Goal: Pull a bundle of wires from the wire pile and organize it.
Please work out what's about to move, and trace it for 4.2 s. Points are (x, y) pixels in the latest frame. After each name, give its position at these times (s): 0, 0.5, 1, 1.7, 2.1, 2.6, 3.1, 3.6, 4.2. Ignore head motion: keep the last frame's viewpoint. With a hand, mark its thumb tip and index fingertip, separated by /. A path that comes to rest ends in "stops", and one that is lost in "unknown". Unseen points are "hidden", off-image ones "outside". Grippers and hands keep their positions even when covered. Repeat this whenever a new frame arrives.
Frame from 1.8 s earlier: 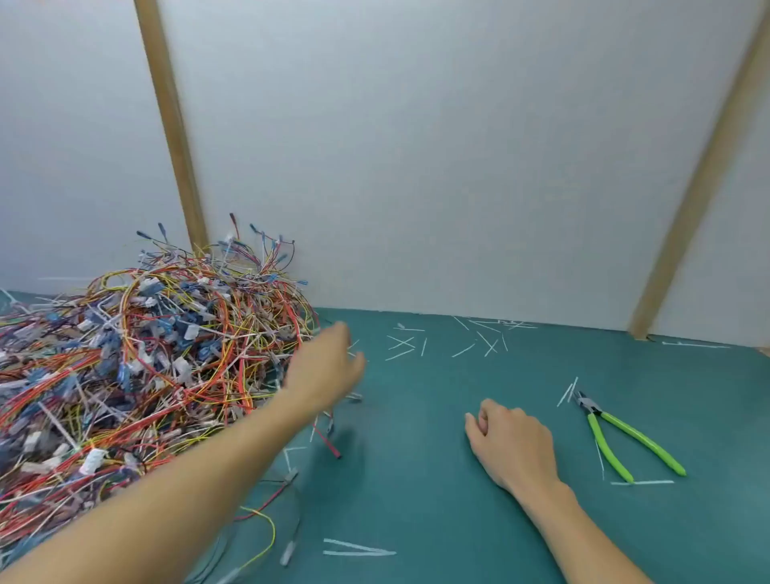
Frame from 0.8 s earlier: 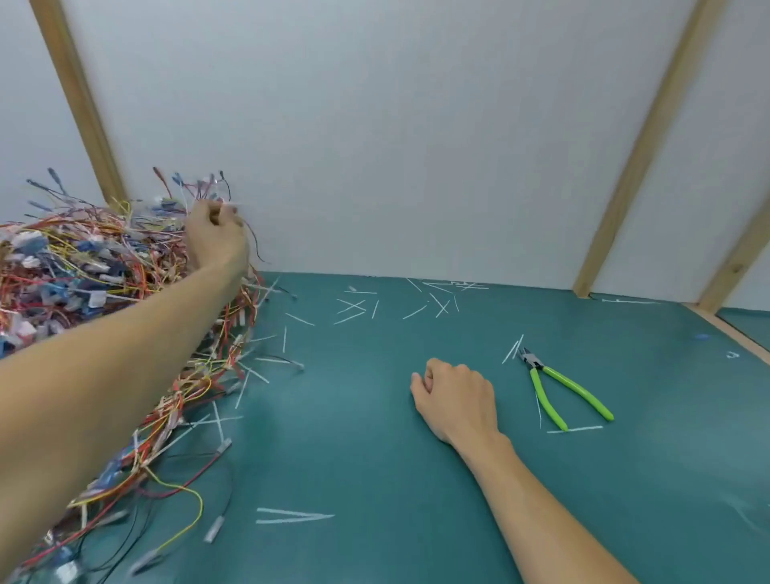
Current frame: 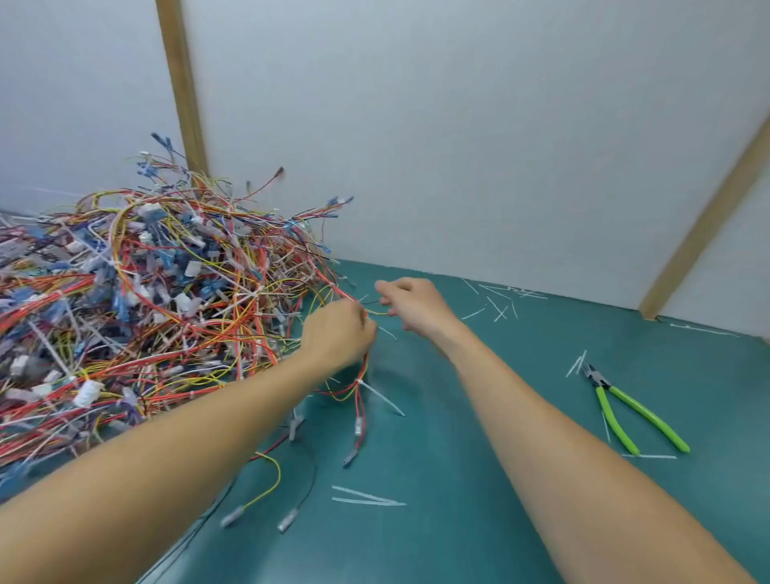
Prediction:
red and yellow wire bundle: (361, 373) (359, 326) (404, 321) (407, 385) (419, 392) (408, 347) (469, 364) (452, 357) (402, 352)
left hand: (365, 317)/(356, 329) (308, 281)/(308, 293) (338, 285)/(349, 296) (365, 300)/(365, 305) (319, 233)/(310, 251) (274, 208)/(287, 211) (422, 329)/(395, 328) (384, 321)/(337, 325) (332, 358)/(321, 367)
right hand: (378, 286)/(386, 306) (334, 240)/(329, 258) (430, 256)/(419, 258) (342, 276)/(353, 298) (373, 281)/(367, 300) (433, 271)/(411, 276) (493, 280)/(477, 287) (500, 332)/(518, 350) (410, 343)/(407, 362)

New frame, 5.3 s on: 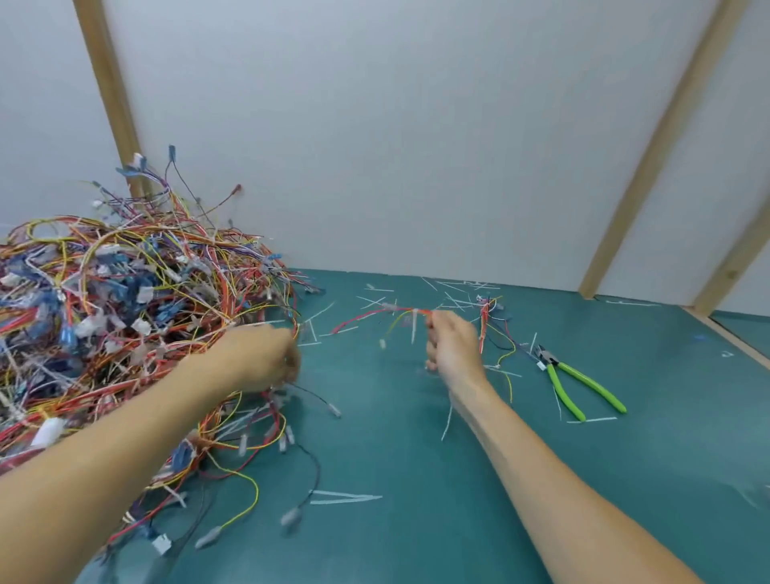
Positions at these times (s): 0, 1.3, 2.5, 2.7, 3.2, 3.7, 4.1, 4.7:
red and yellow wire bundle: (423, 313) (441, 358) (432, 357) (428, 363) (431, 371) (424, 377) (430, 374) (422, 378)
left hand: (293, 363)/(296, 371) (350, 336)/(358, 315) (367, 366)/(367, 370) (371, 365)/(371, 371) (362, 354)/(367, 357) (410, 376)/(406, 372) (379, 361)/(386, 359) (344, 346)/(347, 349)
right hand: (445, 319)/(435, 324) (438, 378)/(425, 370) (446, 360)/(447, 374) (447, 370)/(426, 354) (428, 375)/(427, 378) (415, 377)/(414, 381) (435, 381)/(439, 381) (435, 388)/(428, 387)

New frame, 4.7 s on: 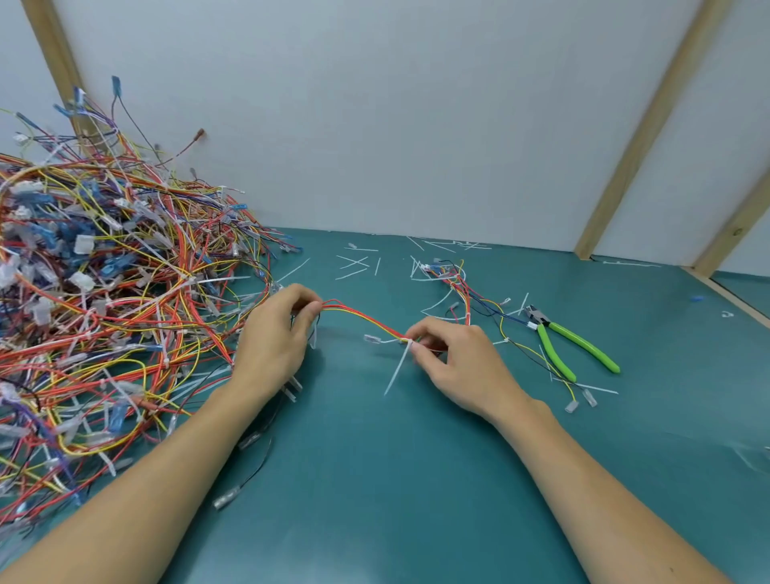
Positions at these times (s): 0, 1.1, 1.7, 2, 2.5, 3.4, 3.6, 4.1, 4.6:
red and yellow wire bundle: (401, 337) (388, 333) (386, 344) (397, 331) (400, 345) (410, 375) (417, 379) (426, 379) (421, 393)
left hand: (316, 304)/(319, 307) (326, 320)/(334, 338) (370, 346)/(388, 327) (366, 339)/(373, 343) (371, 354)/(374, 334) (406, 385)/(406, 378) (413, 393)/(415, 385) (390, 336)/(391, 340) (394, 338)/(386, 351)
right hand: (415, 347)/(407, 346) (414, 343)/(401, 328) (394, 343)/(387, 338) (430, 348)/(411, 312) (418, 339)/(416, 338) (428, 323)/(457, 362) (419, 312)/(460, 363) (438, 312)/(440, 316) (426, 315)/(406, 330)

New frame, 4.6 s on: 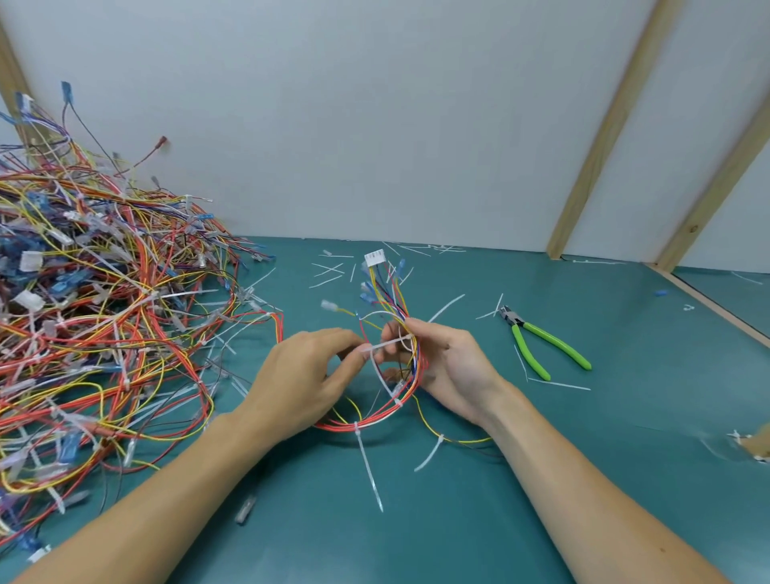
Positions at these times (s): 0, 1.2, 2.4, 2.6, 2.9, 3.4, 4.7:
red and yellow wire bundle: (397, 401) (393, 382) (325, 285) (337, 299) (382, 315) (455, 375) (443, 360)
green-handled cutting pliers: (538, 340) (538, 340) (538, 340) (538, 340) (538, 340) (538, 340) (512, 332)
left hand: (367, 347)/(361, 359) (384, 407)/(366, 397) (297, 313)/(334, 305) (330, 321)/(353, 298) (372, 357)/(391, 312) (376, 378)/(362, 398) (336, 341)/(331, 360)
right hand: (401, 322)/(380, 338) (440, 315)/(422, 309) (433, 309)/(429, 313) (406, 333)/(382, 339) (375, 336)/(367, 336) (472, 300)/(459, 304) (506, 303)/(503, 326)

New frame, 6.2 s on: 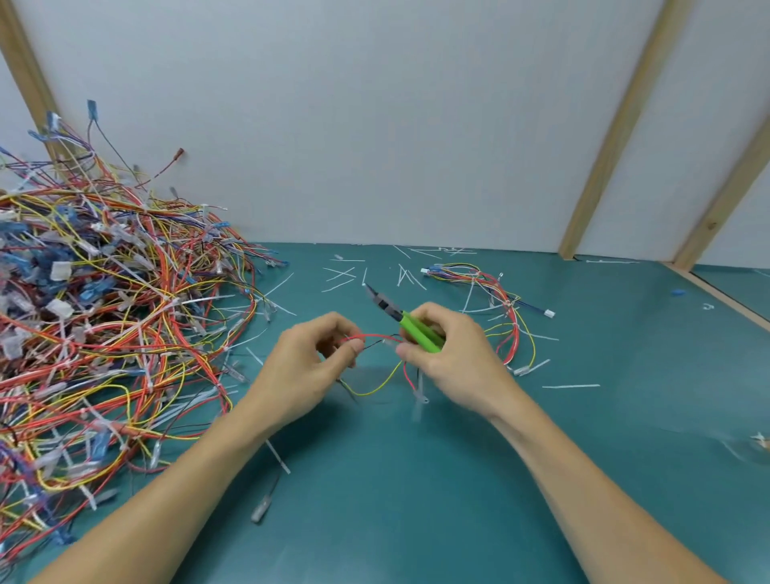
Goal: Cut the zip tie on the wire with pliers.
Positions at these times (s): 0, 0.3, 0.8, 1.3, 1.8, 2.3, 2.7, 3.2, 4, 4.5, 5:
red and yellow wire bundle: (499, 325) (502, 318) (499, 319) (493, 349) (488, 346) (482, 353) (486, 355) (489, 359) (449, 358) (453, 369) (433, 368)
green-handled cutting pliers: (415, 328) (449, 312) (449, 314) (415, 324) (406, 348) (403, 346) (404, 342) (412, 333) (450, 302) (453, 274) (421, 335)
left hand: (359, 340)/(360, 346) (341, 328)/(354, 333) (297, 298)/(302, 293) (372, 357)/(368, 352) (382, 376)/(381, 375) (381, 367)/(380, 351) (383, 361)/(383, 375) (386, 382)/(390, 369) (372, 345)/(375, 354) (356, 335)/(358, 350) (346, 333)/(344, 345)
right hand: (396, 348)/(402, 340) (420, 333)/(426, 330) (419, 335)/(424, 329) (400, 353)/(393, 334) (406, 383)/(400, 363) (380, 359)/(387, 358) (375, 362)/(384, 346) (387, 351)/(391, 345) (449, 296)/(433, 309) (464, 261)/(439, 262) (409, 346)/(419, 335)

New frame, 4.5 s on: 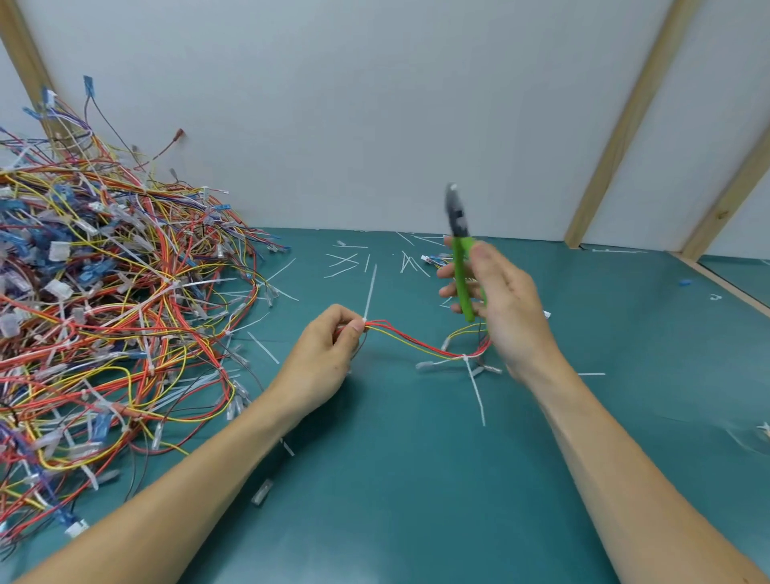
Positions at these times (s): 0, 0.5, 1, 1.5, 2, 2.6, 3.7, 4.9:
red and yellow wire bundle: (457, 355) (437, 354) (428, 351) (432, 358) (431, 354) (432, 361) (437, 357) (414, 349)
green-handled cutting pliers: (462, 255) (429, 318) (419, 324) (420, 323) (419, 327) (421, 331) (419, 321) (424, 329)
left hand: (359, 320)/(362, 335) (349, 318)/(347, 330) (355, 320)/(353, 328) (356, 322)/(355, 331) (354, 320)/(353, 328) (356, 324)/(354, 331) (353, 321)/(353, 329) (324, 314)/(326, 310)
right hand: (472, 245)/(446, 246) (414, 332)/(423, 320) (405, 336)/(413, 326) (406, 332)/(413, 324) (404, 335)/(413, 332) (405, 342)/(420, 335) (405, 321)/(420, 328) (427, 352)/(420, 339)

